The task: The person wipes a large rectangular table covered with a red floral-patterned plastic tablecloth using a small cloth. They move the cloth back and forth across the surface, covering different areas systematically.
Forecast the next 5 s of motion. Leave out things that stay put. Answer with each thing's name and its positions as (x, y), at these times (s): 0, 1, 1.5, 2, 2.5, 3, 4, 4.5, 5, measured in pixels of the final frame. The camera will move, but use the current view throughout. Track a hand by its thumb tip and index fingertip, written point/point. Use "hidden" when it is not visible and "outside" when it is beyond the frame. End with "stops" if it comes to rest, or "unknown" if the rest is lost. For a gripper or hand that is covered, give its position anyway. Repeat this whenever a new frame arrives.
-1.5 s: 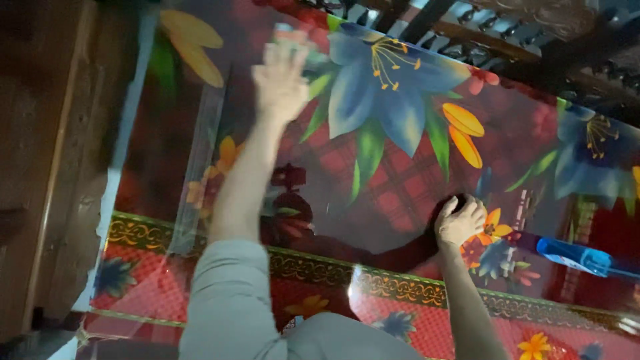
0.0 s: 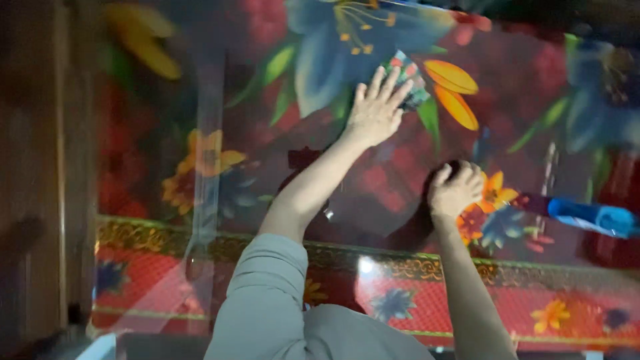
small green and red patterned cloth: (406, 82) (232, 65) (452, 75) (357, 85) (150, 86) (227, 51) (317, 83) (151, 100) (320, 51)
left hand: (400, 112)/(410, 80) (263, 82)/(234, 59) (462, 115)/(461, 82) (361, 118)/(366, 90) (171, 110)/(148, 84) (255, 67)/(227, 49) (325, 114)/(326, 86) (179, 115)/(152, 99) (345, 81)/(327, 51)
right hand: (447, 167)/(462, 162) (447, 164)/(466, 159) (450, 160)/(469, 155) (435, 156)/(452, 151) (428, 155)/(442, 151) (437, 151)/(455, 147) (429, 145)/(444, 140) (434, 147)/(447, 145) (438, 144)/(456, 140)

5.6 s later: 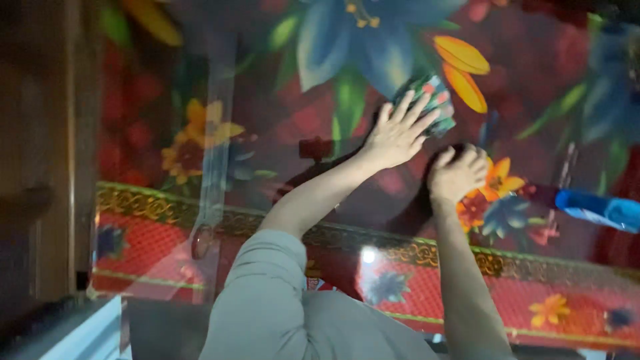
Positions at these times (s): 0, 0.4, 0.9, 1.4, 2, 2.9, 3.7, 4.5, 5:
small green and red patterned cloth: (427, 105) (202, 77) (170, 69) (414, 98) (368, 108) (160, 206) (161, 104) (238, 129) (161, 121)
left hand: (423, 139)/(442, 111) (224, 107)/(210, 74) (206, 78)/(172, 70) (432, 137)/(423, 107) (173, 220)/(146, 203) (157, 240)/(137, 230) (158, 231)/(138, 226) (145, 231)/(137, 224) (155, 225)/(145, 217)
right hand: (449, 149)/(468, 146) (441, 140)/(457, 138) (454, 144)/(473, 141) (455, 146)/(473, 142) (362, 107)/(385, 88) (174, 215)/(145, 200) (167, 119)/(140, 90) (250, 135)/(223, 114) (172, 142)/(149, 108)

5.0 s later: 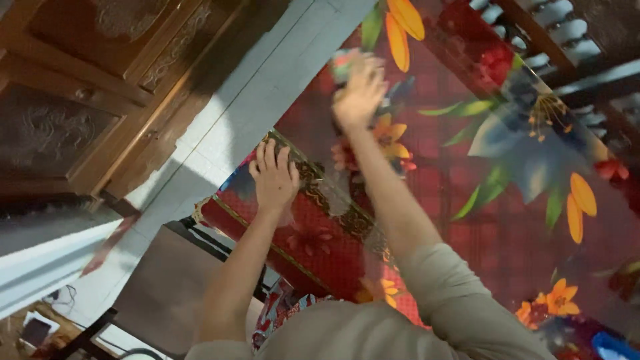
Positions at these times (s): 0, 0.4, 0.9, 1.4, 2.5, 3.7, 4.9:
small green and red patterned cloth: (354, 70) (376, 199) (566, 247) (387, 129) (532, 205) (527, 253) (515, 288)
left hand: (292, 164)/(287, 151) (289, 176)/(284, 162) (289, 174)/(287, 162) (291, 165)/(288, 151) (302, 163)/(301, 149) (307, 151)/(305, 136) (317, 148)/(318, 135)
right hand: (342, 92)/(359, 53) (357, 216)/(362, 187) (551, 249)/(582, 257) (370, 150)/(392, 121) (518, 209)/(548, 214) (500, 244)/(536, 262) (496, 280)/(516, 298)

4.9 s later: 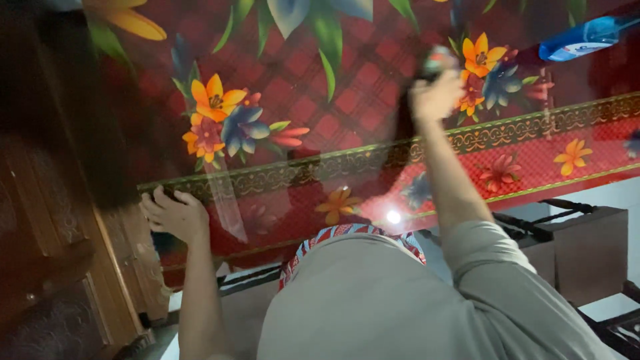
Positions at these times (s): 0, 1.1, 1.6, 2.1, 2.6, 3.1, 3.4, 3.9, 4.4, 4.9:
small green and red patterned cloth: (441, 70) (499, 71) (331, 91) (161, 146) (241, 246) (163, 137) (165, 247) (241, 262) (181, 284) (265, 266)
left hand: (173, 193)/(159, 188) (164, 279)/(185, 288) (161, 295)/(179, 295) (165, 292)/(179, 290) (175, 288)/(189, 288) (167, 288)/(182, 287) (168, 289)/(166, 292) (250, 275)/(226, 271) (198, 295)/(180, 297) (280, 274)/(261, 273)
right hand: (425, 85)/(450, 75) (494, 79)/(521, 57) (323, 99)/(340, 81) (163, 156)/(152, 136) (252, 246)/(234, 239) (166, 151)/(160, 131) (182, 251)/(164, 246) (258, 263)/(244, 266) (193, 291)/(184, 298) (279, 273)/(262, 279)

